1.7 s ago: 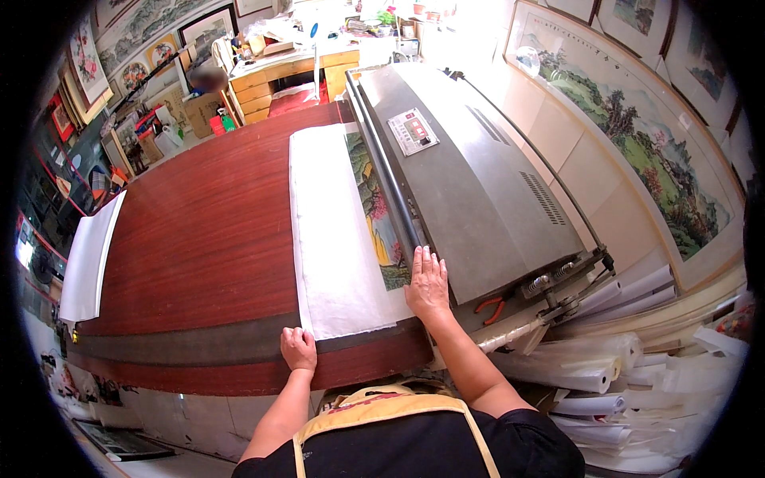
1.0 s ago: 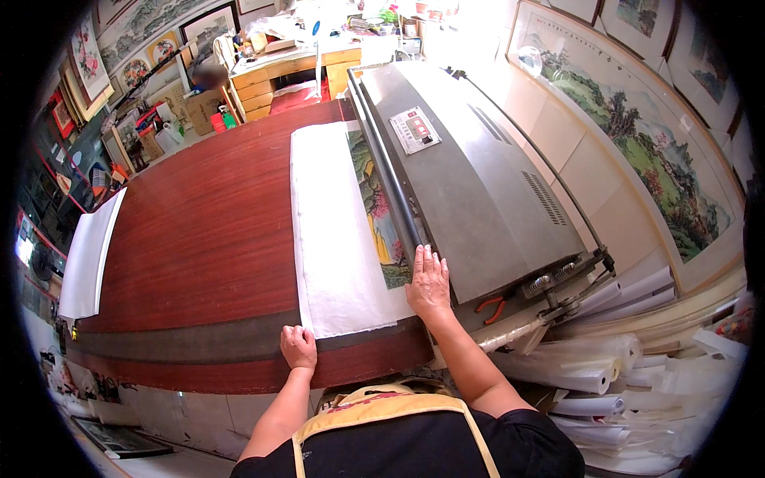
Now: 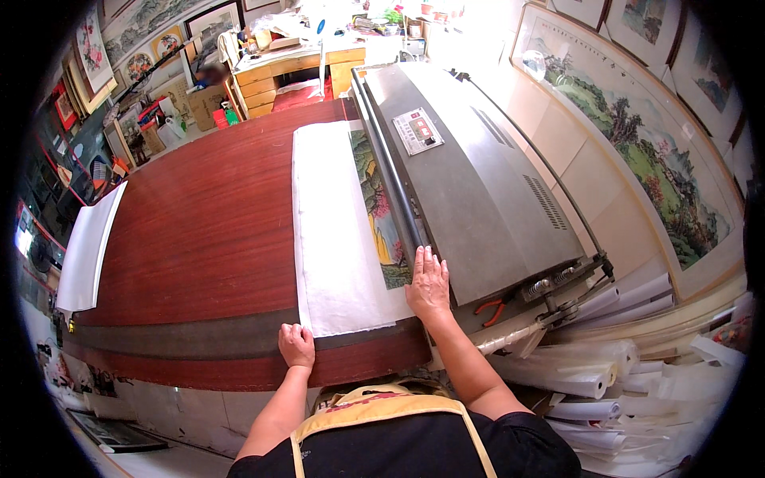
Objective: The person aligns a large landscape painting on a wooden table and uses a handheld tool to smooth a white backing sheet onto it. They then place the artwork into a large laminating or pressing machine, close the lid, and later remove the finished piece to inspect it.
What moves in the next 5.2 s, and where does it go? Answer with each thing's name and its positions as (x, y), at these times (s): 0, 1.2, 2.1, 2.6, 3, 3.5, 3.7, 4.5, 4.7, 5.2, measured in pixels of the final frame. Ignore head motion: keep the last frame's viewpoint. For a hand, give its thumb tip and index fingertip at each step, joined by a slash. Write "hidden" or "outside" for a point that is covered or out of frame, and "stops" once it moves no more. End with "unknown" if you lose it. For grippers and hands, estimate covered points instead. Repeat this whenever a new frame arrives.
landscape painting with white backing sheet: (351, 222) (351, 222) (337, 221) (349, 224) (346, 224) (386, 221) (401, 224) hidden hidden hidden
black press lever bar: (390, 167) (390, 167) (388, 186) (491, 126) (540, 91) (562, 98) (573, 105) (532, 151) (435, 160) (417, 146)
gray metal press lid: (472, 180) (472, 180) (456, 175) (451, 171) (467, 172) (475, 184) (478, 187) (462, 172) (468, 160) (468, 142)
left hand: (305, 328)/(301, 334) (306, 329)/(302, 335) (312, 314)/(317, 318) (302, 239)/(309, 246) (300, 232)/(298, 239) (366, 225)/(364, 231) (391, 210)/(390, 215) (350, 211)/(355, 213) (317, 257)/(319, 255) (291, 330)/(267, 314)
right hand: (411, 282)/(423, 247) (409, 284)/(424, 248) (431, 310)/(460, 298) (552, 239)/(585, 225) (628, 200)/(645, 191) (643, 196)/(657, 190) (642, 194)/(656, 188) (574, 232)/(582, 194) (476, 273)/(487, 215) (447, 285)/(450, 240)

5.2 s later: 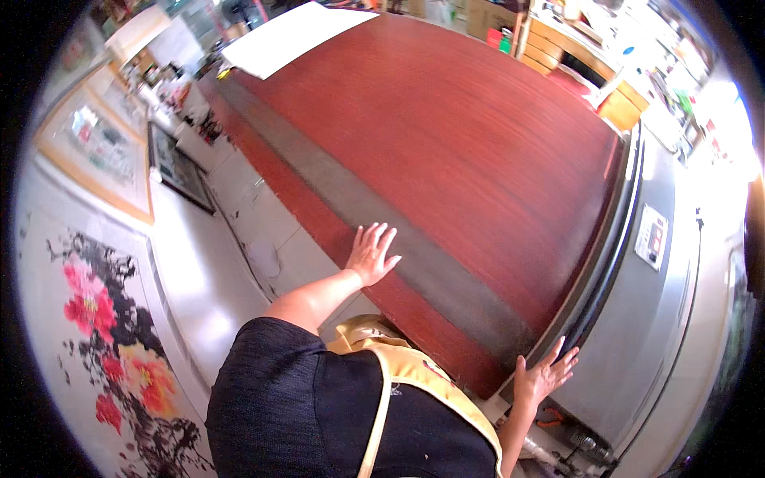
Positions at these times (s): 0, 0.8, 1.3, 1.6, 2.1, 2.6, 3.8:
right hand: (526, 361)/(567, 338) (555, 331)/(580, 318) (550, 330)/(574, 319) (550, 330)/(572, 319) (550, 329)/(569, 320) (549, 328)/(566, 323) (549, 329)/(565, 325)

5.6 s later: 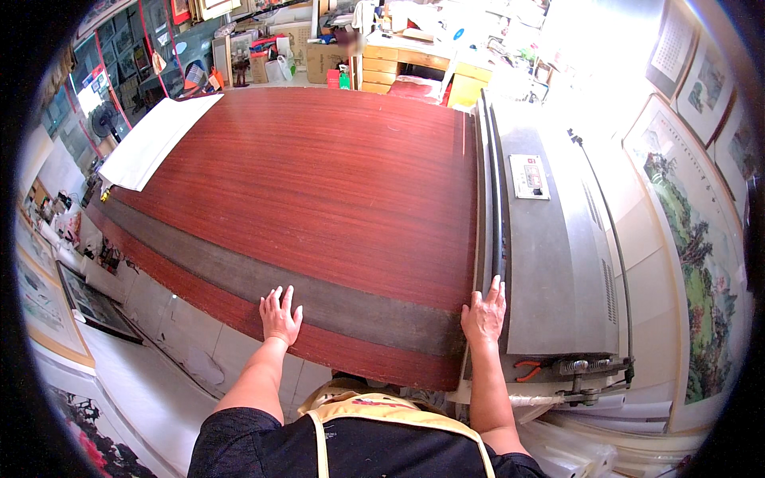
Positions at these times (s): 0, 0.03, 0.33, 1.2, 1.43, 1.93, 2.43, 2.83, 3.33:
right hand: (466, 306)/(478, 295) (466, 306)/(478, 295) (465, 306)/(478, 295) (365, 390)/(372, 379) (368, 396)/(379, 379) (369, 406)/(377, 388) (383, 401)/(394, 387) (416, 353)/(420, 341) (475, 302)/(497, 275)

